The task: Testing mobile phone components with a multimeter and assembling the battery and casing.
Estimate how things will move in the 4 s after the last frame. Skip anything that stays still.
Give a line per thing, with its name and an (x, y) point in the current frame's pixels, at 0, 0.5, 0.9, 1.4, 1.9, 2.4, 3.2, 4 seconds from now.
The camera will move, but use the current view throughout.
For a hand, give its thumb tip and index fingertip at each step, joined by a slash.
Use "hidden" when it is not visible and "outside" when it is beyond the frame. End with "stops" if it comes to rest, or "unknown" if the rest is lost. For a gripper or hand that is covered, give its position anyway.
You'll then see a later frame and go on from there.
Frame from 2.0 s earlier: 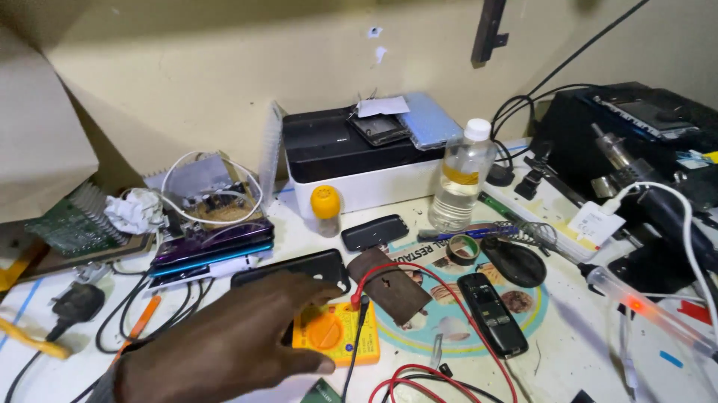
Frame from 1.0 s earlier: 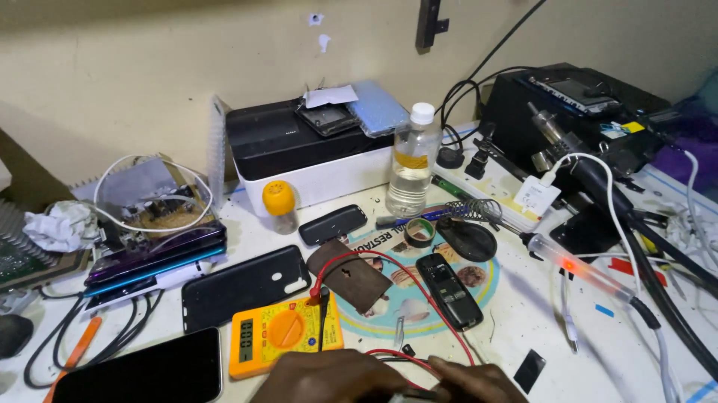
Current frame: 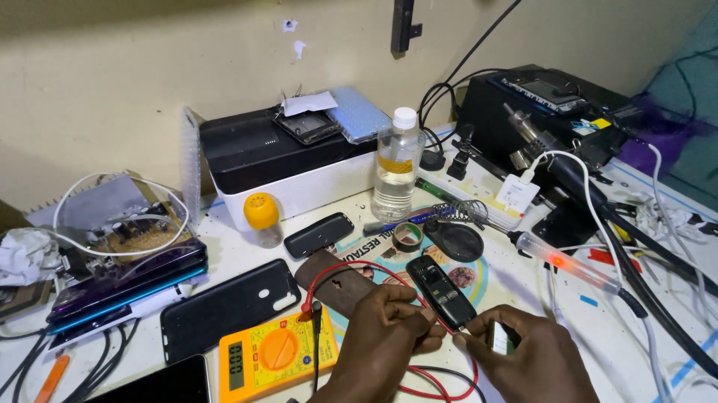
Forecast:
black keypad phone: (441, 292) (426, 298) (412, 284) (419, 284) (424, 286) (422, 287) (434, 302) (434, 302)
green and white phone battery: (501, 338) (474, 362) (484, 357) (472, 312) hidden hidden (410, 334) (368, 339)
left hand: (431, 308)/(419, 296) (430, 297)/(438, 311) (415, 287)/(400, 271) (432, 312)/(414, 269) (431, 314)/(418, 271) (433, 314)/(418, 272) (436, 318)/(444, 300) (420, 306)/(428, 296)
right hand: (464, 339)/(474, 341) (460, 354)/(463, 350) (452, 328)/(463, 332) (479, 325)/(479, 295) outside (667, 402)/(624, 358) (456, 315)/(453, 300) outside/(512, 379)

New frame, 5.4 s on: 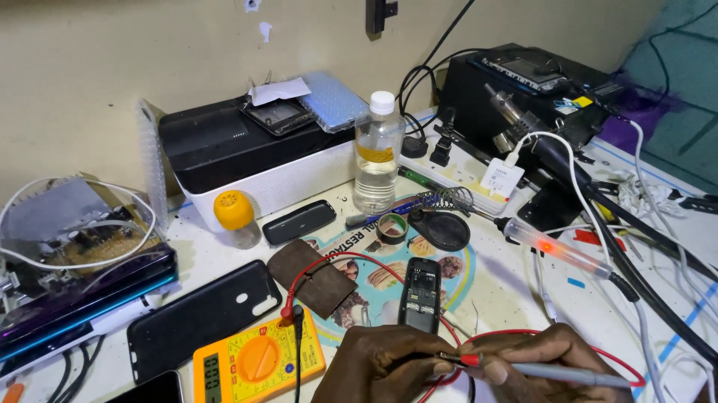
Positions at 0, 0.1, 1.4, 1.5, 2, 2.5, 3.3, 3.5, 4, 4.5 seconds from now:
green and white phone battery: (421, 358) (419, 355) (424, 354) (424, 356) (423, 354) (407, 321) (392, 322) (389, 323) (377, 304) (377, 304)
grey test probe with red lead: (544, 371) (541, 365) (548, 372) (548, 373) (552, 364) (454, 346) (460, 372) stops
blue toothbrush: (394, 212) (394, 212) (394, 212) (394, 212) (394, 212) (394, 212) (338, 193) (404, 205) (471, 274) (445, 269)
left hand: (448, 359)/(456, 354) (448, 354)/(454, 347) (453, 356)/(461, 353) (452, 358)/(461, 355) (447, 348)/(461, 345) (397, 288)/(415, 308) (404, 310)/(395, 327) (386, 284)/(384, 282) (397, 214)/(345, 154) (413, 164)/(364, 128)
right hand: (483, 359)/(507, 371) (480, 351)/(495, 358) (488, 357)/(510, 365) (490, 360)/(512, 366) (503, 357)/(516, 355) (484, 341)/(479, 346) (341, 206)/(336, 192) (392, 197)/(400, 181) (452, 278)/(447, 243) (451, 284)/(442, 250)

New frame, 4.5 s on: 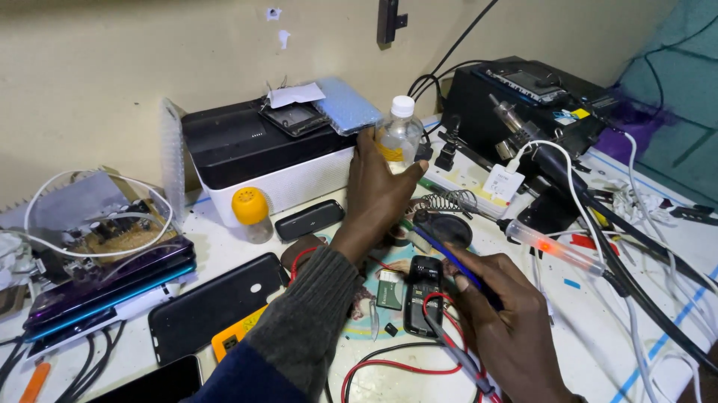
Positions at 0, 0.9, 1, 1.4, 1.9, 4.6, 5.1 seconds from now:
green and white phone battery: (389, 291) hidden hidden hidden hidden (456, 333) (439, 326)
blue toothbrush: (454, 262) (569, 376) (571, 377) (572, 378) (568, 369) hidden (507, 363)
clear bottle with white cap and yellow label: (397, 151) (433, 213) (437, 214) (430, 210) (432, 213) (382, 166) (382, 166)
left hand: (425, 164)/(379, 129) (471, 240)/(496, 231) (476, 243)/(500, 234) (472, 240)/(494, 230) (479, 244)/(496, 237) (445, 329)/(452, 325) (429, 313)/(447, 319)
right hand: (460, 274)/(451, 244) (589, 392)/(555, 362) (593, 393)/(559, 365) (597, 401)/(566, 369) (593, 399)/(564, 369) unknown

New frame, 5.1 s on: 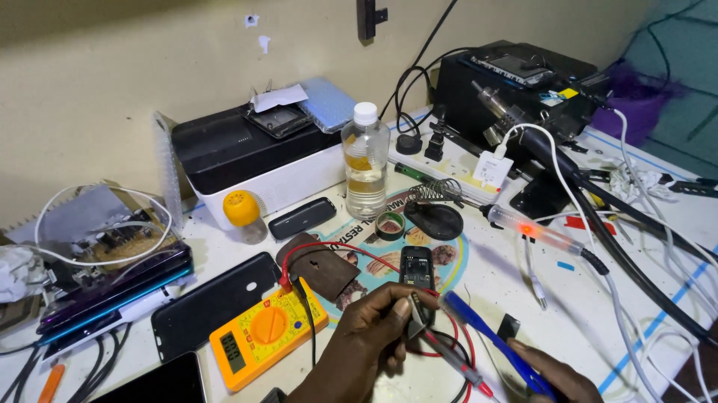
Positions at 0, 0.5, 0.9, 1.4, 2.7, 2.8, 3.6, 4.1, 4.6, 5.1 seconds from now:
black keypad phone: (417, 280) (417, 280) (417, 280) (413, 285) (394, 273) (385, 279) (397, 274) (400, 277) (405, 280) (403, 283)
green and white phone battery: (417, 313) (419, 324) (407, 296) (483, 311) (458, 309) (445, 321) (433, 276) (432, 268) (414, 291) (412, 282)
blue toothbrush: (503, 349) (471, 347) (515, 302) (531, 320) stops
left hand: (412, 302)/(430, 307) (413, 309)/(419, 318) (397, 289)/(412, 298) (415, 272)/(405, 264) (410, 274)/(396, 264) (402, 255)/(395, 250) (389, 268)/(389, 242) (396, 277)/(395, 232) (397, 277)/(400, 235) (401, 275)/(402, 239)
right hand: (519, 390)/(509, 341) outside/(484, 333) (533, 337)/(521, 293) (459, 308)/(452, 300) (452, 320)/(441, 291) (439, 329)/(424, 304) (439, 279)/(431, 260) (432, 297)/(432, 260) (416, 311)/(413, 283) (421, 303)/(406, 271)

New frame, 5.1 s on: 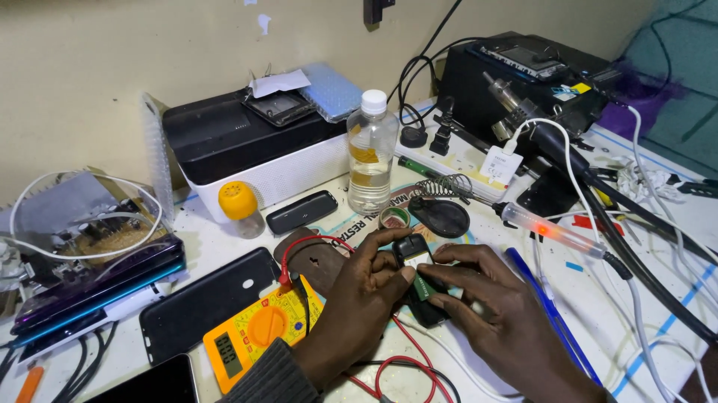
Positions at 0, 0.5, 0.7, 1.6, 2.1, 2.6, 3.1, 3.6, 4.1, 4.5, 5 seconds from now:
black keypad phone: (420, 279) (426, 281) (412, 257) (390, 245) (408, 243) (426, 258) (408, 252) (406, 250) stops
green and white phone battery: (425, 278) (426, 277) (411, 255) (379, 233) (408, 243) (419, 253) (400, 243) stops
white charging cable: hidden hidden hidden (460, 282) (490, 268) (482, 275) (463, 277) (445, 284) (444, 284) (444, 286) (440, 292)
left hand: (414, 270)/(414, 233) (425, 278)/(417, 230) (407, 256)/(400, 221) (392, 235)/(402, 235) (418, 241)/(422, 222) (433, 252)/(436, 237) (418, 243)/(427, 240) (415, 244)/(396, 220) (414, 243)/(385, 217) (416, 247)/(377, 214) (420, 253)/(379, 213)
right hand: (435, 300)/(420, 266) (428, 293)/(429, 267) (438, 289)/(454, 271) (457, 289)/(465, 279) (487, 274)/(491, 259) (462, 283)/(469, 254) (465, 288)/(472, 271) (449, 292)/(451, 283) (447, 295)/(453, 290) (443, 297)/(449, 294) (441, 305)/(443, 296)

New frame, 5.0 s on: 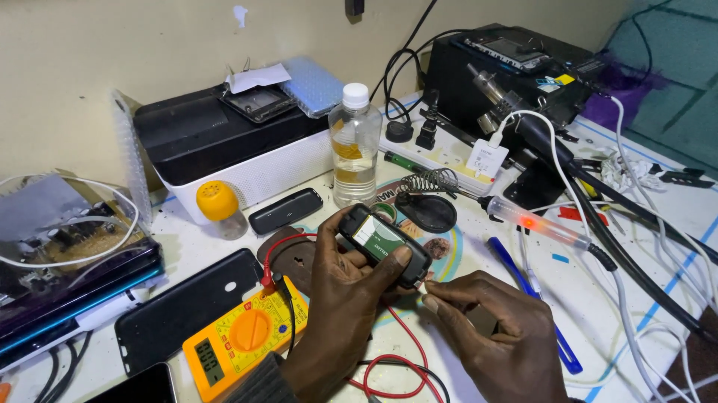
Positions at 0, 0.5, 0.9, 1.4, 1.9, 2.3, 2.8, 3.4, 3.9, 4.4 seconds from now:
black keypad phone: (385, 244) (386, 250) (390, 242) (412, 283) (413, 305) (434, 318) (388, 283) (388, 288) (389, 282) (404, 271)
white charging cable: (423, 289) (427, 288) (436, 284) (465, 285) (442, 247) (386, 258) (349, 234) (352, 237) (355, 230) (373, 217)
left hand: (402, 250)/(361, 210) (406, 252)/(358, 214) (406, 263)/(352, 198) (409, 293)/(421, 265) (426, 296)/(422, 295) (428, 311)/(418, 278) (384, 276)/(374, 248) (384, 278)/(371, 249) (380, 273)/(367, 240) (396, 270)/(394, 235)
right hand: (424, 302)/(426, 294) (426, 299)/(433, 294) (429, 293)/(432, 277) (470, 291)/(453, 283) (556, 296)/(547, 252) (450, 261)/(437, 229) (421, 269)/(403, 239) (400, 236)/(392, 232) (408, 233)/(389, 222) (434, 282)/(420, 268)

